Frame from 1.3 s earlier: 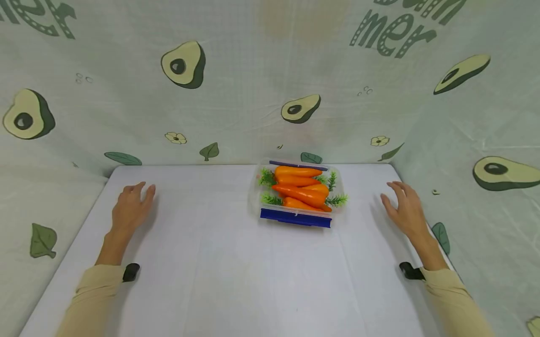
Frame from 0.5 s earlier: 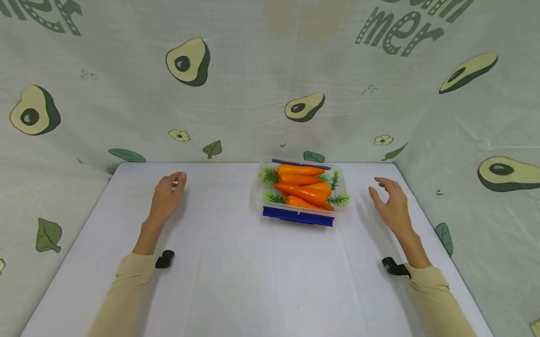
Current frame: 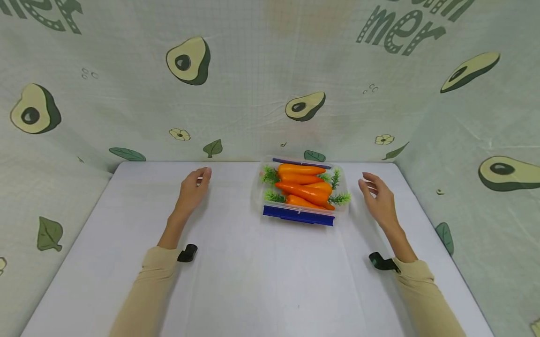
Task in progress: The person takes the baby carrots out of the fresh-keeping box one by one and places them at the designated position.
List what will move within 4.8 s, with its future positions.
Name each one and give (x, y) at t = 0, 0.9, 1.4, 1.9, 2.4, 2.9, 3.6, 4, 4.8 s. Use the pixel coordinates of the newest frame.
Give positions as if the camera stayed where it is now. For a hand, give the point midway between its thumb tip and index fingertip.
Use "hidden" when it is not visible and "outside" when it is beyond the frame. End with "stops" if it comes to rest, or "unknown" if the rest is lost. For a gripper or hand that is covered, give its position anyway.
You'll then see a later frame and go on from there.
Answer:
clear plastic box with blue clips: (301, 192) (301, 192) (301, 192) (296, 193) (291, 196) (283, 200) (275, 208) (270, 213) (268, 214)
dark orange toy carrot: (305, 193) (305, 193) (305, 193) (301, 194) (296, 196) (289, 202) (280, 210) (276, 216) (274, 218)
light orange toy carrot: (318, 188) (318, 188) (318, 188) (314, 188) (309, 191) (302, 195) (295, 203) (289, 207) (271, 213)
dark orange toy carrot: (299, 179) (299, 179) (299, 179) (294, 180) (288, 182) (282, 187) (273, 195) (269, 200) (266, 202)
left hand: (207, 169) (254, 171) (259, 174) (254, 176) (249, 180) (240, 186) (229, 198) (223, 205) (219, 194)
right hand: (366, 178) (348, 176) (348, 176) (343, 178) (338, 180) (332, 183) (323, 190) (318, 193) (312, 191)

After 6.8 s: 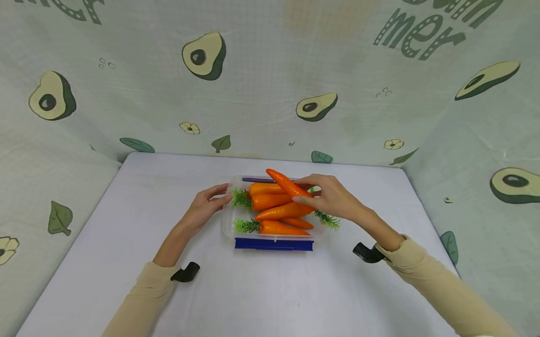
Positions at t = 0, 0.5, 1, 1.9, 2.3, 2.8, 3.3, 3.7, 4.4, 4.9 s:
dark orange toy carrot: (291, 186) (317, 175) (333, 174) (333, 191) (332, 193) stops
right hand: (296, 195) (321, 178) (337, 176) (338, 192) (336, 193) (335, 190) (322, 185) (306, 194) (292, 213) (295, 212)

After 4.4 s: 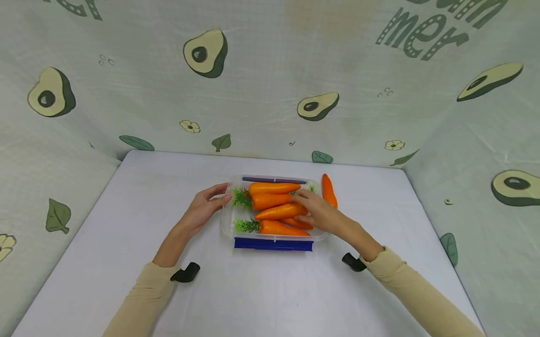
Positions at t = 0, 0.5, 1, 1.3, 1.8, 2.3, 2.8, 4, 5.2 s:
light orange toy carrot: (284, 212) (284, 210) (290, 192) (306, 177) (330, 168) (345, 177) (348, 187) (344, 195) (346, 194)
right hand: (293, 213) (295, 212) (306, 198) (316, 186) (339, 180) (352, 185) (355, 194) (348, 192) (292, 200)

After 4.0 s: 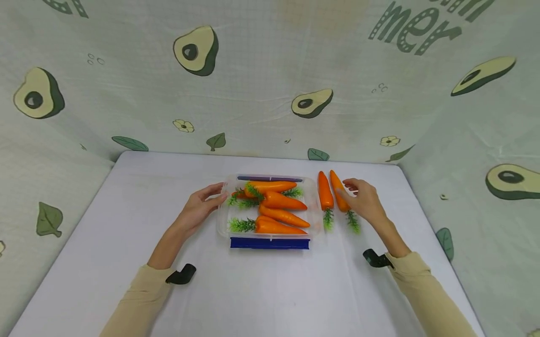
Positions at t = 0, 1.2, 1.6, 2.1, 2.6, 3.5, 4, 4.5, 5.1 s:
dark orange toy carrot: (284, 201) (284, 201) (282, 201) (281, 200) (287, 191) (323, 170) (346, 175) (360, 185) (360, 198)
right hand: (344, 189) (288, 199) (281, 203) (280, 202) (288, 190) (329, 164) (354, 168) (369, 179) (368, 192)

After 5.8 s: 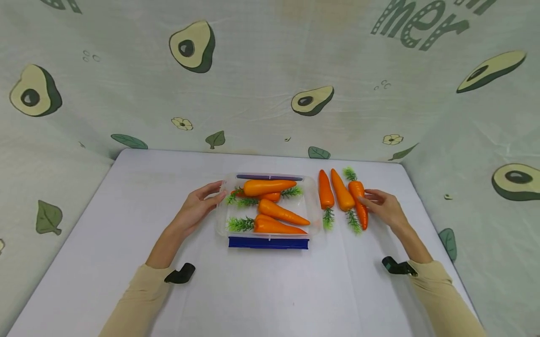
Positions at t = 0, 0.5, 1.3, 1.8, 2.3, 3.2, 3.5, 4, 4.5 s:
light orange toy carrot: (282, 213) (282, 213) (282, 213) (282, 213) (282, 213) (280, 211) (280, 208) (288, 195) (312, 182)
right hand: (367, 195) (365, 192) (331, 189) (303, 194) (284, 204) (279, 212) (281, 211) (291, 198) (315, 182)

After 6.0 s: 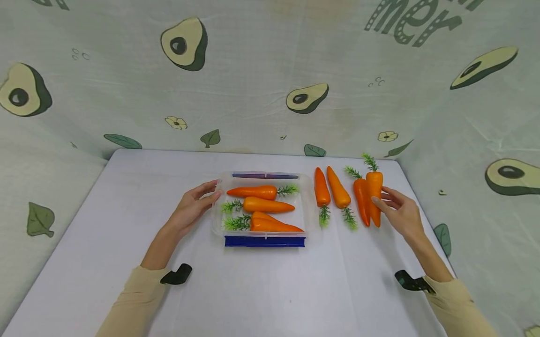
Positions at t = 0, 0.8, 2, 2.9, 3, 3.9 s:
light orange toy carrot: (375, 196) (377, 209) stops
right hand: (383, 192) (384, 207) (364, 195) (310, 197) (305, 198) (272, 225)

